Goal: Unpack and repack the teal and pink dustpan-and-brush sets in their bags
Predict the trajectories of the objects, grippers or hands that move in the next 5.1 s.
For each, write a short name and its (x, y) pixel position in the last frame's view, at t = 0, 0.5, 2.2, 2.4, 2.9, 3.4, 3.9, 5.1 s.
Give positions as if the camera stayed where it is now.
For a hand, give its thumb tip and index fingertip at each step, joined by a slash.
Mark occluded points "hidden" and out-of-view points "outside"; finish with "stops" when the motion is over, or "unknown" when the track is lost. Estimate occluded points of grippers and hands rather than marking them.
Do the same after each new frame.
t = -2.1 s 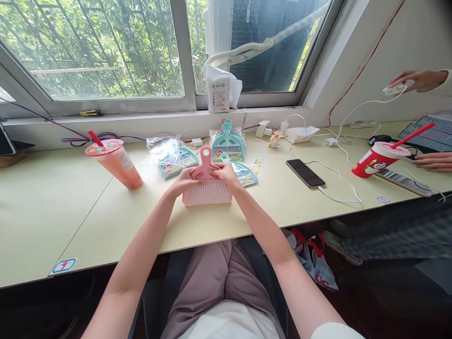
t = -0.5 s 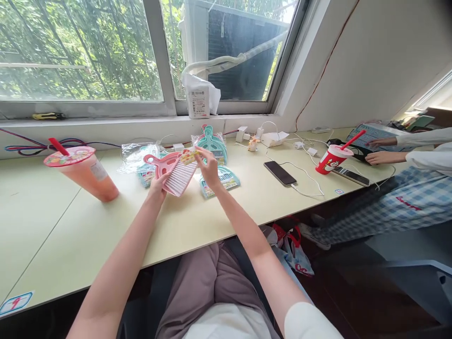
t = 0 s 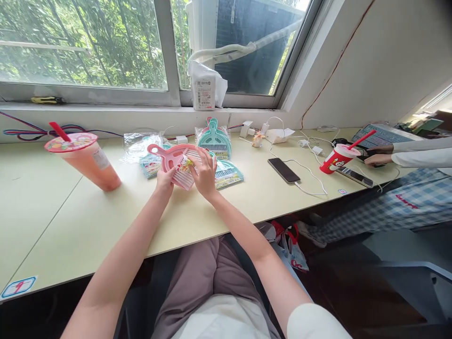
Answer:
colorful paper label card: (189, 163) (181, 166) (198, 162) (199, 160) (200, 157) (201, 167) (197, 163) (196, 164)
right hand: (190, 164)/(185, 154) (185, 170)/(176, 160) (200, 156)/(205, 143) (198, 158)/(201, 152) (198, 159)/(200, 163) (202, 162)/(206, 166) (193, 163)/(198, 159) (193, 164)/(198, 160)

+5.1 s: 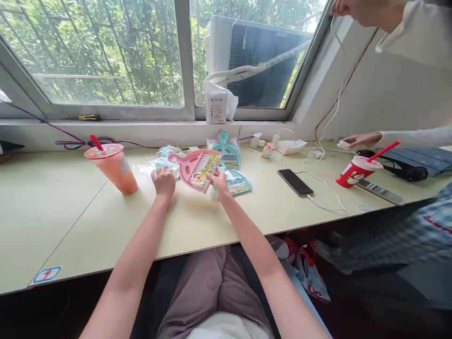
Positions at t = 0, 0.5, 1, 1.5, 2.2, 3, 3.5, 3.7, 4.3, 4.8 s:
pink dustpan-and-brush set: (198, 168) (199, 170) (198, 167) (194, 165) (202, 159) (201, 161) (189, 165) (193, 168) (198, 169) (212, 156)
colorful paper label card: (206, 172) (206, 173) (203, 172) (202, 171) (210, 168) (207, 170) (192, 173) (195, 176) (201, 177) (212, 163)
clear plastic bag: (161, 161) (160, 160) (176, 160) (187, 163) (202, 159) (202, 162) (190, 168) (193, 172) (199, 171) (212, 159)
left hand: (174, 175)/(177, 172) (159, 168)/(160, 166) (184, 165)/(173, 156) (186, 166)/(188, 160) (201, 175)/(201, 166) (199, 173)/(196, 167) (180, 172)/(183, 167) (183, 172)/(188, 168) (193, 183)/(197, 171) (204, 178)/(200, 164)
right hand: (203, 172)/(208, 169) (203, 175)/(206, 169) (201, 172)/(206, 168) (201, 171)/(206, 168) (209, 169)/(212, 166) (209, 166)/(209, 168) (211, 170)/(207, 163) (209, 171)/(210, 171) (211, 170)/(217, 159) (224, 165)/(228, 163)

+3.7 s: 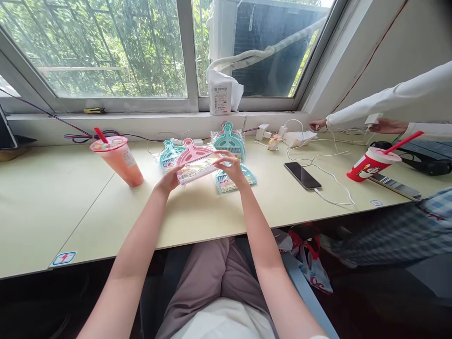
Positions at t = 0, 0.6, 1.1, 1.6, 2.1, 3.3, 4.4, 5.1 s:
pink dustpan-and-brush set: (196, 161) (202, 161) (215, 148) (211, 151) (207, 152) (232, 173) hidden (259, 154)
colorful paper label card: (198, 169) (204, 170) (216, 156) (211, 158) (208, 160) (233, 178) hidden (262, 159)
clear plastic bag: (196, 165) (202, 164) (215, 151) (211, 153) (207, 154) (232, 174) hidden (260, 155)
teal dustpan-and-brush set: (238, 178) (238, 178) (238, 178) (238, 178) (238, 178) hidden (226, 155) (226, 147)
left hand: (187, 165)/(191, 161) (196, 176)/(200, 164) (207, 171)/(203, 156) (197, 162)/(197, 166) (196, 162)/(184, 153) unknown
right hand: (212, 164)/(213, 164) (214, 163)/(220, 151) (227, 158)/(232, 156) (222, 157)/(229, 158) (219, 156)/(225, 156) (247, 180)/(249, 170) unknown

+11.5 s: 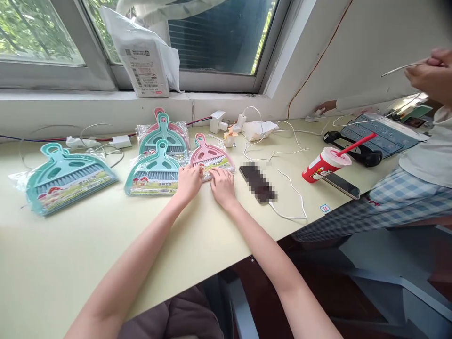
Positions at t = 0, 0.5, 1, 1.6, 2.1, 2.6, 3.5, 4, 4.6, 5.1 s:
left hand: (197, 174)/(201, 174) (209, 176)/(215, 174) (209, 179)/(211, 170) (212, 179)/(217, 167) (209, 178)/(210, 168) (209, 178)/(212, 163) (101, 271)/(72, 244) unknown
right hand: (214, 179)/(208, 172) (212, 178)/(206, 171) (220, 177)/(217, 164) (220, 176)/(219, 164) (216, 175)/(213, 167) (217, 176)/(217, 163) outside/(168, 324) unknown

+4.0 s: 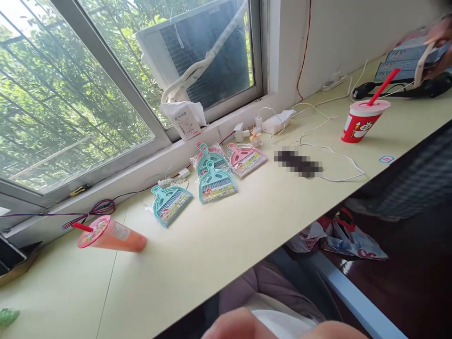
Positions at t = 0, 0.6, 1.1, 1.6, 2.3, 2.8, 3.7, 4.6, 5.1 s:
teal dustpan-and-brush set: (170, 202) (170, 202) (170, 202) (170, 202) (181, 187) (188, 195) (190, 191) (189, 198) (200, 197)
clear plastic bag: (169, 204) (169, 204) (169, 204) (169, 204) (182, 189) (189, 196) (191, 193) (189, 200) (190, 202)

